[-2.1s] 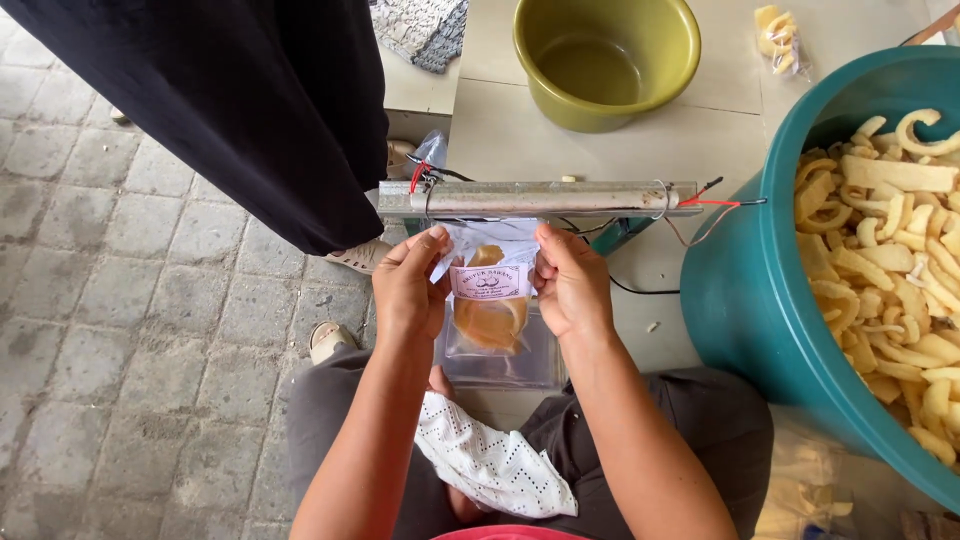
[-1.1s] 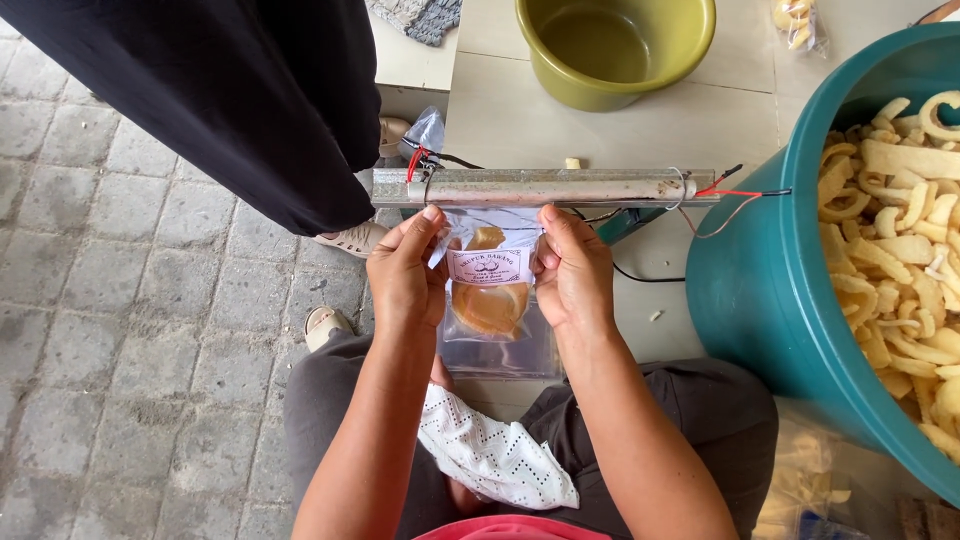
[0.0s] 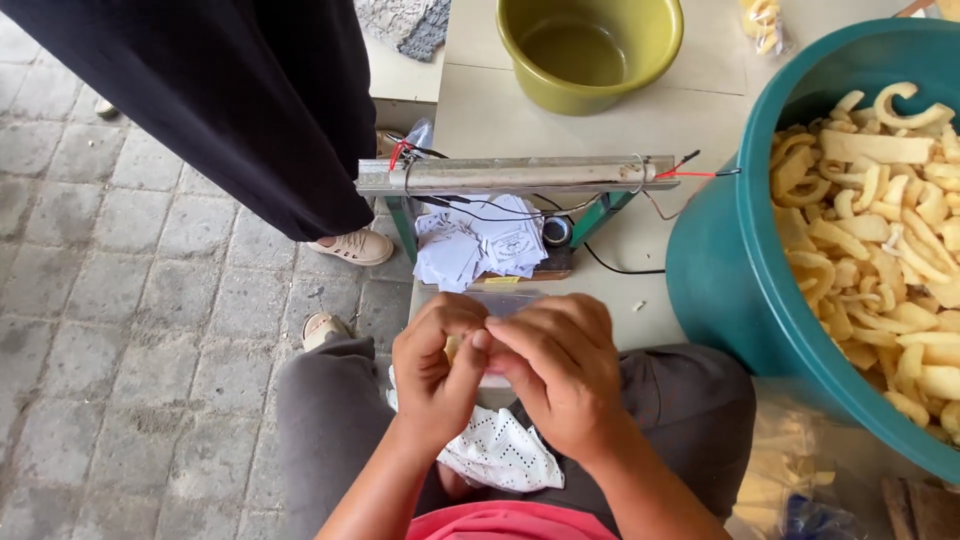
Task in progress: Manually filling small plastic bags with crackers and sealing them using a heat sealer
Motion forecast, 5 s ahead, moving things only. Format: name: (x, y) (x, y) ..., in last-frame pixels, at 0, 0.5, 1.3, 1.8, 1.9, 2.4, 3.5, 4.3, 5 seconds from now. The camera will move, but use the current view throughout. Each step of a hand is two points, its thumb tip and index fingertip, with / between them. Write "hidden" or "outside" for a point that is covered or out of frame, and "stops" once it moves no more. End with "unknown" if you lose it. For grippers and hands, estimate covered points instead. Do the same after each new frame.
labelled clear bag of crackers: (477, 353) (475, 362) (481, 446) hidden hidden hidden hidden hidden hidden
small clear plastic bag: hidden hidden hidden hidden hidden (500, 329) (521, 445) (561, 415) (524, 387)
left hand: (479, 329)/(482, 344) (395, 330)/(406, 340) (232, 343)/(287, 278) (422, 329)/(432, 306) (467, 336)/(466, 318) (495, 337)/(474, 326) (473, 343)/(514, 326) (558, 427)/(563, 427) (507, 389)/(500, 387)
right hand: (505, 352)/(503, 327) (565, 380)/(555, 316) (535, 458)/(488, 395) (870, 202)/(902, 190) (730, 295)/(726, 290) (563, 419)/(552, 408) (532, 477)/(532, 477) (583, 411)/(593, 415) (818, 284)/(766, 250)

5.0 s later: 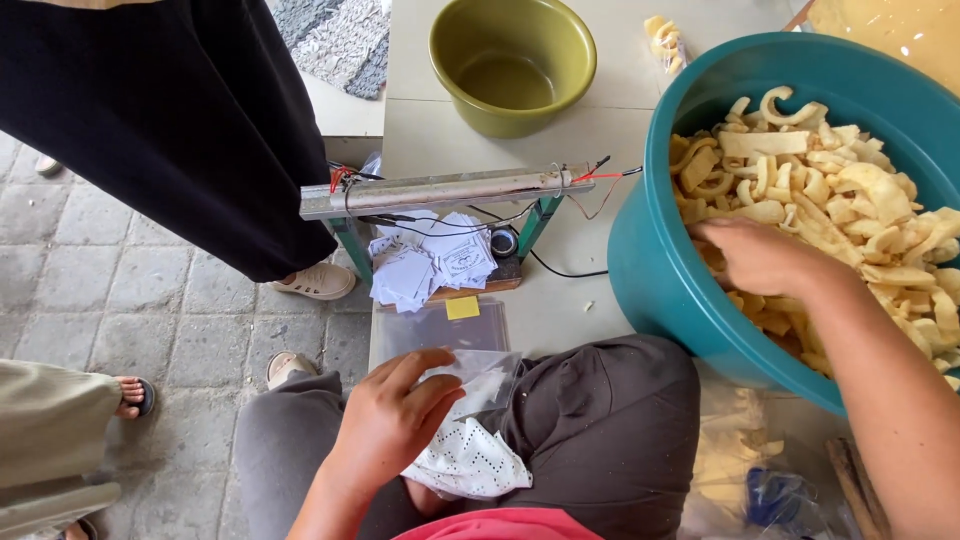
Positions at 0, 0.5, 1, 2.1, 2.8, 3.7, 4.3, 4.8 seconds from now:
small clear plastic bag: (473, 382) (478, 347) (480, 350) (473, 358) (469, 352) (477, 388) (483, 357) (493, 380)
handful of curled yellow crackers: hidden (703, 294) (528, 344) (495, 335) (470, 317) (476, 348) (479, 366) (490, 386)
left hand: (457, 386)/(450, 385) (466, 361)/(471, 368) (488, 366)/(489, 375) (472, 359)/(472, 360) (473, 356)/(476, 360) (488, 368)/(497, 368) (474, 410)/(473, 376) (484, 429)/(496, 377)
right hand: (728, 263)/(684, 239) (727, 332)/(690, 260) (538, 375)/(498, 306) (487, 358)/(469, 329) (469, 323)/(472, 320) (490, 370)/(499, 379) (497, 326)/(493, 319) (546, 344)/(517, 321)

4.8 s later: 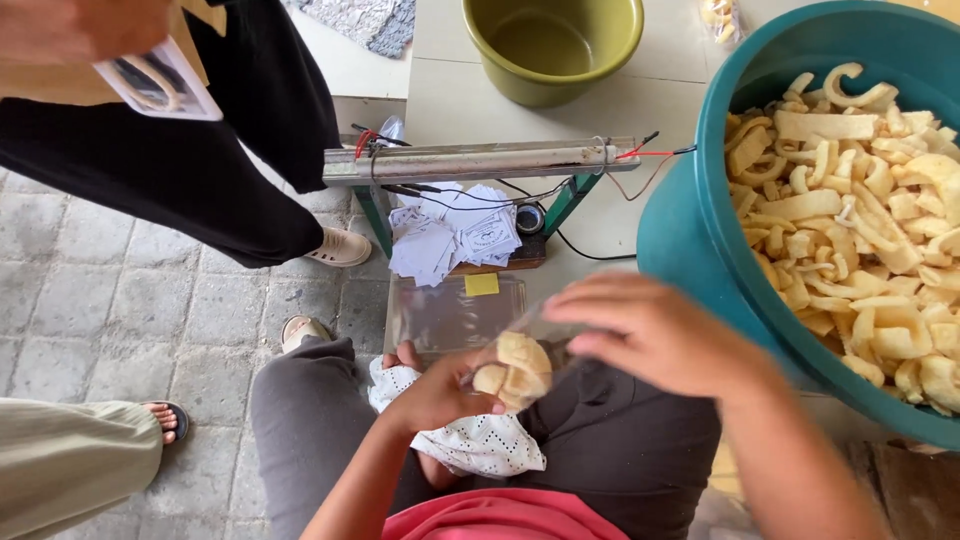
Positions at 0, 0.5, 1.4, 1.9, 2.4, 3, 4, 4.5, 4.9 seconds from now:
small clear plastic bag: (518, 364) (484, 350) (484, 355) (509, 355) (525, 416) (321, 350) (318, 349) (371, 354) (395, 359)
handful of curled yellow crackers: (514, 370) (481, 357) (484, 364) (502, 365) hidden hidden hidden hidden hidden
yellow cracker strip: hidden hidden (767, 221) (808, 204) (538, 405) hidden hidden hidden hidden
printed white paper label: hidden hidden hidden hidden hidden hidden hidden (485, 228) (505, 224)
left hand: (506, 415)/(521, 362) (490, 401)/(496, 344) (484, 404)/(482, 337) (502, 418)/(506, 351) (519, 448)/(518, 366) (369, 377)/(311, 341) (366, 374)/(329, 347) (408, 390)/(343, 342) (424, 394)/(363, 336)
right hand: (582, 335)/(552, 309) (754, 251)/(776, 220) (779, 232)/(776, 211) (803, 240)/(797, 207) (565, 421)/(547, 373) (476, 264)/(464, 261) (462, 234)/(462, 233) (485, 216)/(494, 226) (512, 220)/(515, 234)

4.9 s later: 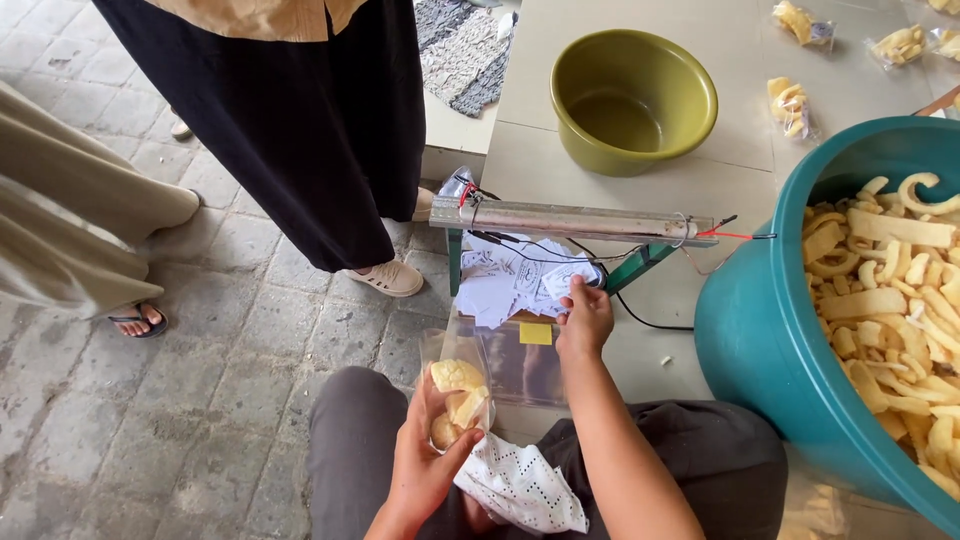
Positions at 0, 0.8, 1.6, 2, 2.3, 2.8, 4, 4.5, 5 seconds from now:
small clear plastic bag: (456, 393) (502, 403) (536, 421) (534, 424) (553, 461) (561, 456) (544, 397) (532, 404) (531, 374)
printed white paper label: (569, 279) (606, 337) (571, 429) (525, 451) (546, 497) (553, 481) hidden (527, 423) (520, 371)
left hand: (479, 432)/(428, 366) (499, 452)/(477, 377) (519, 468)/(522, 387) (531, 480)/(516, 391) (537, 530)/(520, 417) (502, 448)/(505, 467) (516, 417)/(514, 401) (489, 389)/(510, 380) (492, 381)/(494, 372)
right hand: (576, 277)/(577, 290) (623, 338)/(624, 344) (580, 423)/(592, 441) (618, 398)/(600, 382) (593, 439)/(582, 437) (639, 446)/(613, 450) (581, 413)/(582, 407) (596, 385)/(573, 382) (569, 372)/(566, 365)

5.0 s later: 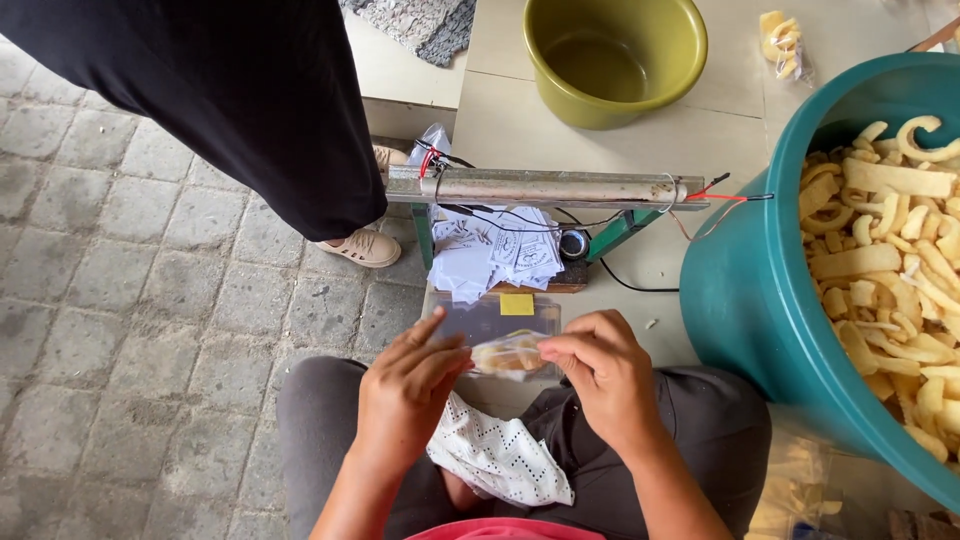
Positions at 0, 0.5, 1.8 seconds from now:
small clear plastic bag: (509, 355) (494, 298) (495, 268)
printed white paper label: (497, 353) (491, 307) (489, 279)
left hand: (467, 365)/(468, 356) (449, 241)/(451, 245) (443, 208)/(447, 214)
right hand: (549, 351)/(546, 344) (549, 240)/(546, 248) (558, 218)/(558, 225)

